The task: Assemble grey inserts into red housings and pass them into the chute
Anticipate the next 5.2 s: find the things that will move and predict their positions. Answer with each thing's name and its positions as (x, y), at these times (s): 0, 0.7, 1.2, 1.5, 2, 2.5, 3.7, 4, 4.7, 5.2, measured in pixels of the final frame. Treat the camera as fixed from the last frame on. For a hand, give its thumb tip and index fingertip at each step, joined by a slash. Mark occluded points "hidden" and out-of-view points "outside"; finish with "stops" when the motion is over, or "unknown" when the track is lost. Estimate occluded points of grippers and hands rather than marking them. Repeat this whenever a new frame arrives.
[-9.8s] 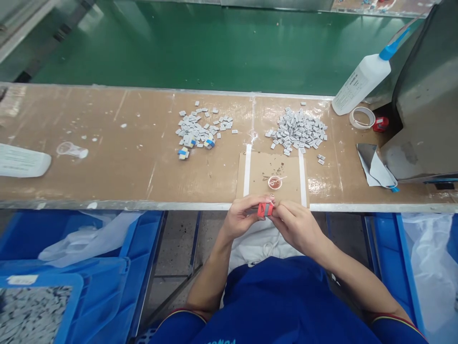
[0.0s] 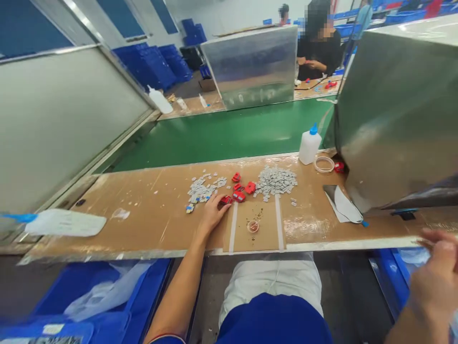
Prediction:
red plastic housing: (226, 200) (225, 221) (228, 228) (230, 230) (233, 232) (233, 232) (239, 237) (239, 237) (226, 231) (225, 231)
thin glue applicator stick: (255, 227) (255, 227) (254, 224) (256, 223) (252, 221) (252, 222) (237, 230) (236, 230) (254, 228) (254, 228)
left hand: (230, 202)/(228, 197) (230, 224)/(231, 212) (228, 231)/(235, 225) (234, 233)/(235, 226) (236, 235)/(238, 229) (237, 235)/(237, 229) (241, 241)/(241, 232) (241, 241)/(241, 232) (229, 234)/(230, 220) (227, 237)/(229, 221)
right hand: (433, 225)/(427, 224) (267, 231)/(269, 221) (257, 224)/(254, 223) (259, 227)/(255, 222) (254, 222)/(254, 225) (253, 222)/(256, 227) (242, 233)/(235, 232) (240, 233)/(233, 233) (263, 219)/(264, 205) (274, 192)/(272, 195)

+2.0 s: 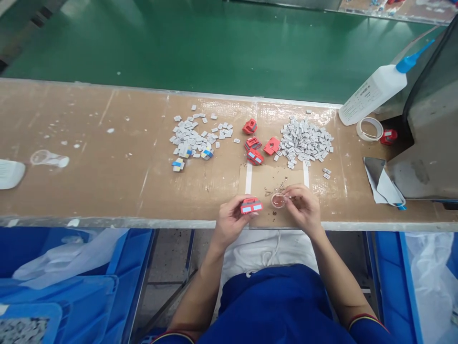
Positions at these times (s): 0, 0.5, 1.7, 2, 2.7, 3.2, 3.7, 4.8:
red plastic housing: (251, 205) (251, 206) (259, 211) (258, 212) (241, 203) (243, 204) (255, 221) (272, 221)
thin glue applicator stick: (282, 196) (282, 197) (264, 207) (264, 207) (284, 203) stops
small grey insert: hidden hidden hidden hidden hidden (300, 154) (310, 191) (280, 220)
left hand: (259, 212)/(256, 201) (259, 211)/(256, 201) (262, 217)/(260, 205) (263, 217)/(260, 206) (247, 209)/(245, 189) (247, 214)/(245, 191) (260, 232)/(261, 203) (278, 229)/(279, 208)
right hand: (285, 197)/(285, 200) (285, 198)/(288, 205) (270, 211)/(265, 211) (268, 211)/(263, 213) (299, 194)/(301, 176) (301, 158)/(295, 161) (310, 194)/(306, 191) (285, 228)/(274, 226)

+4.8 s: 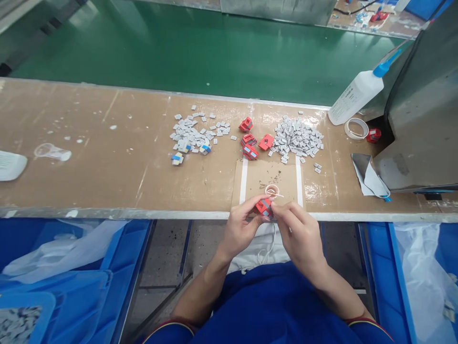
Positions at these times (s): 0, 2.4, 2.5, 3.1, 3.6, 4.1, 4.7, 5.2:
red plastic housing: (265, 207) outside outside hidden hidden hidden hidden hidden
red plastic housing: (250, 152) (244, 151) (242, 151) (245, 190) (251, 198) (252, 200) (250, 200) (238, 192)
thin glue applicator stick: (277, 195) (277, 195) (277, 195) (274, 194) (278, 188) (265, 195) (275, 192) (278, 193)
left hand: (270, 215)/(271, 197) (250, 151)/(241, 151) (248, 152)/(240, 153) (254, 191)/(244, 185) (254, 204)/(257, 189) (254, 205)/(255, 194) (253, 205)/(253, 192) (243, 198)/(241, 180)
right hand: (276, 212)/(266, 211) outside outside (276, 197)/(269, 193) (280, 187)/(281, 191) (271, 197)/(272, 197) (278, 194)/(277, 194) (284, 161)/(281, 164)

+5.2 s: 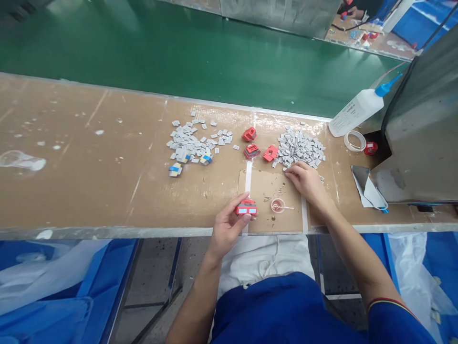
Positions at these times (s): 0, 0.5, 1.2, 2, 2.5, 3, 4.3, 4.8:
red plastic housing: (246, 207) (247, 210) (275, 230) (273, 225) (266, 234) (265, 234) (260, 242) (261, 249)
small grey insert: (286, 170) (288, 169) (286, 225) (281, 223) (273, 233) (270, 233) (267, 240) (268, 247)
left hand: (250, 214)/(249, 194) (251, 218)/(251, 198) (280, 241)/(278, 213) (279, 235)/(278, 213) (270, 246)/(272, 221) (268, 247)/(272, 223) (263, 254)/(268, 232) (264, 261)/(271, 239)
right hand: (288, 172)/(286, 175) (292, 174)/(290, 176) (291, 233)/(287, 235) (285, 227)/(280, 238) (279, 238)/(271, 237) (274, 241)/(273, 246) (270, 249)/(267, 255) (273, 258)/(278, 270)

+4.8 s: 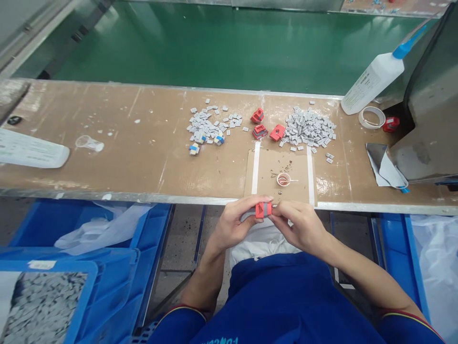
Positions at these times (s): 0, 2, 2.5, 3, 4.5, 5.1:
red plastic housing: (263, 209) (394, 193) outside hidden hidden hidden
red plastic housing: (260, 132) hidden hidden (239, 151) (264, 191) (264, 189)
thin glue applicator stick: (291, 181) (291, 181) (291, 181) (291, 181) (277, 177) (278, 176)
right hand: (273, 216)/(278, 228) (396, 199)/(393, 199) outside (435, 191)/(425, 197) (285, 179)/(283, 179) (287, 180)/(283, 179)

